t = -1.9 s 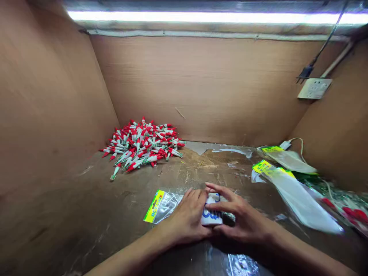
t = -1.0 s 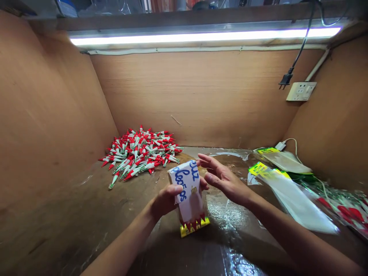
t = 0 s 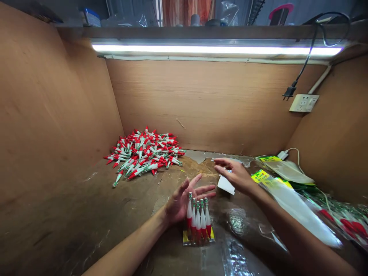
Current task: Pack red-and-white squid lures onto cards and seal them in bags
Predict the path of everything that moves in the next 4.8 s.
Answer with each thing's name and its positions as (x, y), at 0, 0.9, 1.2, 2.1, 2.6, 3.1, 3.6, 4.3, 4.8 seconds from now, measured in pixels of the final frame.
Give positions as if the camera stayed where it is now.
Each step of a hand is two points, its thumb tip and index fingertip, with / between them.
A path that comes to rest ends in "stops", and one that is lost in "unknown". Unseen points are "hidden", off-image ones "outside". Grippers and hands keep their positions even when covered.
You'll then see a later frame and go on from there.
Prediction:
white cardboard sleeve with blue lettering: (227, 182) (233, 177) stops
clear yellow-header bag of five lures: (198, 221) (203, 201) (202, 202) (202, 207) (212, 195) (211, 200) (209, 200) (207, 203) (204, 202)
left hand: (190, 179)/(204, 176) (206, 195)/(203, 195) (207, 195)/(203, 195) (206, 196)/(202, 186) (215, 207)/(213, 191) (212, 196)/(207, 199) (207, 194)/(203, 194) (207, 195)/(202, 193) (207, 193)/(201, 192)
right hand: (215, 170)/(213, 163) (217, 175)/(208, 176) (216, 176)/(206, 176) (212, 184)/(203, 181) (217, 177)/(209, 176) (221, 173)/(211, 175) (224, 174)/(210, 174) (219, 174)/(208, 173) (212, 181)/(213, 182)

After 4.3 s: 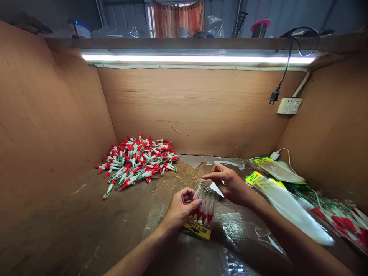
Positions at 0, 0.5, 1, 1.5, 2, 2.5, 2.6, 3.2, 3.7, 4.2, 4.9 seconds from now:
clear yellow-header bag of five lures: (202, 210) (199, 209) (196, 207) (196, 210) (195, 207) (195, 207) (194, 207) (200, 213) (202, 220) (196, 209) (197, 212)
left hand: (201, 201)/(197, 200) (201, 199)/(196, 198) (198, 197)/(194, 196) (198, 199)/(194, 198) (197, 198)/(194, 197) (198, 197)/(195, 198) (197, 197)/(195, 198) (201, 200)/(197, 201) (207, 210)/(205, 203) (200, 200)/(199, 194) (199, 197)/(197, 199)
right hand: (213, 179)/(202, 179) (206, 186)/(207, 187) (205, 185)/(205, 188) (202, 191)/(201, 192) (202, 188)/(201, 190) (199, 194)/(198, 195) (199, 193)/(198, 194) (200, 191)/(199, 192) (200, 190)/(200, 192) (203, 181)/(205, 165) (203, 186)/(198, 185)

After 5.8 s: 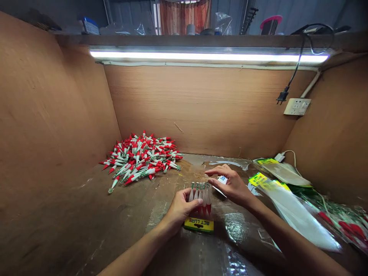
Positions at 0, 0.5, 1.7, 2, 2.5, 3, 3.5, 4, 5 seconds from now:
clear yellow-header bag of five lures: (200, 208) (197, 208) (200, 208) (199, 205) (199, 211) (197, 221) (196, 218) (198, 225) (203, 238)
left hand: (204, 201)/(203, 197) (205, 203)/(201, 195) (208, 206)/(205, 201) (206, 204)/(203, 198) (199, 190)/(201, 185) (198, 190)/(200, 194) (193, 184)/(201, 190) (195, 187)/(201, 188) (202, 196)/(208, 200)
right hand: (210, 180)/(206, 175) (208, 187)/(205, 187) (209, 185)/(206, 179) (211, 179)/(209, 166) (205, 186)/(208, 193) (201, 189)/(206, 198) (202, 190)/(209, 197) (206, 186)/(201, 177) (211, 180)/(209, 182)

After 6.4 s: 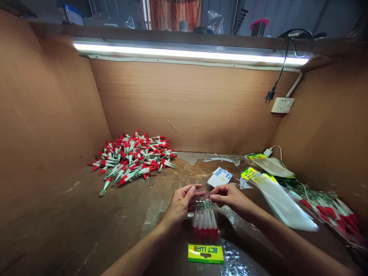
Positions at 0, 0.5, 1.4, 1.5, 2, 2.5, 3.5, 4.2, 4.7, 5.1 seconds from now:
white cardboard sleeve with blue lettering: (220, 179) (220, 179) (220, 179) (220, 179) (220, 179) (220, 179) (221, 181) (203, 225) stops
clear yellow-header bag of five lures: (205, 229) (203, 240) (204, 237) (204, 238) (202, 241) (198, 245) (64, 199) (57, 199) stops
left hand: (195, 186)/(201, 186) (203, 202)/(202, 206) (204, 219)/(205, 195) (204, 218)/(206, 204) (203, 221)/(203, 217) (187, 222)/(193, 221) (62, 185)/(47, 188) (135, 176)/(135, 175) (127, 180)/(127, 177) (155, 187)/(156, 184)
right hand: (211, 197)/(209, 200) (209, 205)/(207, 206) (209, 206)/(208, 208) (209, 207)/(207, 208) (217, 212)/(208, 215) (223, 226)/(211, 232) (228, 175)/(226, 177) (155, 173)/(152, 170) (142, 168)/(143, 168) (172, 178)/(172, 179)

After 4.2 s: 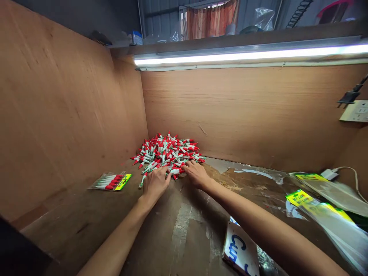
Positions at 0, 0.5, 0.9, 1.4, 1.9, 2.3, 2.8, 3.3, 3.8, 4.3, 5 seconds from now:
white cardboard sleeve with blue lettering: (240, 247) (240, 247) (240, 247) (240, 247) (240, 247) (240, 247) (248, 231) (241, 221) (243, 221) (260, 269) (246, 221)
red-and-white squid lure: hidden hidden hidden (202, 197) (203, 196) (235, 183) (265, 229) (259, 218) (257, 234) stops
red-and-white squid lure: hidden hidden hidden (186, 201) (188, 187) (189, 192) (189, 192) (189, 192) (189, 192) (187, 194) (249, 175)
left hand: (170, 173)/(169, 172) (162, 176)/(162, 173) (188, 189)/(188, 186) (188, 195)/(185, 190) (188, 191)/(186, 189) (227, 222)/(216, 202) (235, 246)/(242, 208) (227, 234)/(234, 200) (230, 235)/(240, 200) outside/(259, 246) (232, 242)/(239, 205)
right hand: (186, 174)/(184, 170) (175, 167)/(175, 167) (204, 183)/(204, 183) (217, 195)/(210, 188) (210, 195)/(208, 195) (240, 191)/(237, 189) (275, 232)/(267, 228) (273, 220)/(264, 220) (258, 233)/(252, 235) (195, 200)/(191, 194) (264, 175)/(259, 174)

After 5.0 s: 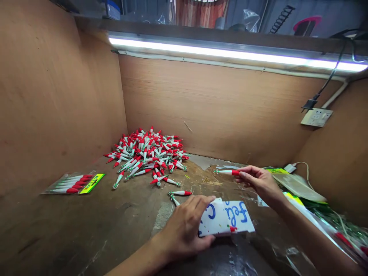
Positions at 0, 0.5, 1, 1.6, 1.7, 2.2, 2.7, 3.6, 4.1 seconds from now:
white cardboard sleeve with blue lettering: (224, 218) (220, 212) (237, 247) (235, 256) (233, 249) (224, 217) (236, 242) (227, 235) (222, 222)
red-and-white squid lure: (232, 229) (230, 222) (245, 262) (244, 269) (244, 270) (234, 229) (245, 250) (236, 244) (230, 230)
red-and-white squid lure: (229, 172) (230, 205) (244, 250) (244, 259) (244, 261) (230, 222) (243, 239) (234, 235) (225, 222)
red-and-white squid lure: (182, 193) (182, 193) (182, 193) (204, 170) (218, 171) (243, 209) (240, 228) (232, 226) (227, 215)
red-and-white squid lure: (175, 201) (175, 201) (175, 201) (175, 201) (175, 201) (175, 201) (175, 201) (220, 186) (242, 206)
left hand: (210, 239)/(218, 202) (207, 228)/(215, 194) (220, 271)/(229, 223) (221, 268)/(233, 235) (220, 271)/(230, 226) (210, 233)/(218, 201) (220, 268)/(229, 220) (213, 257)/(222, 219) (204, 232)/(216, 207)
right hand: (241, 172)/(237, 171) (244, 205)/(242, 204) (224, 176)/(222, 182) (206, 170)/(200, 175) (221, 172)/(214, 173) (255, 211)/(253, 211) (239, 184)/(235, 191) (230, 191)/(228, 189) (256, 210)/(250, 208)

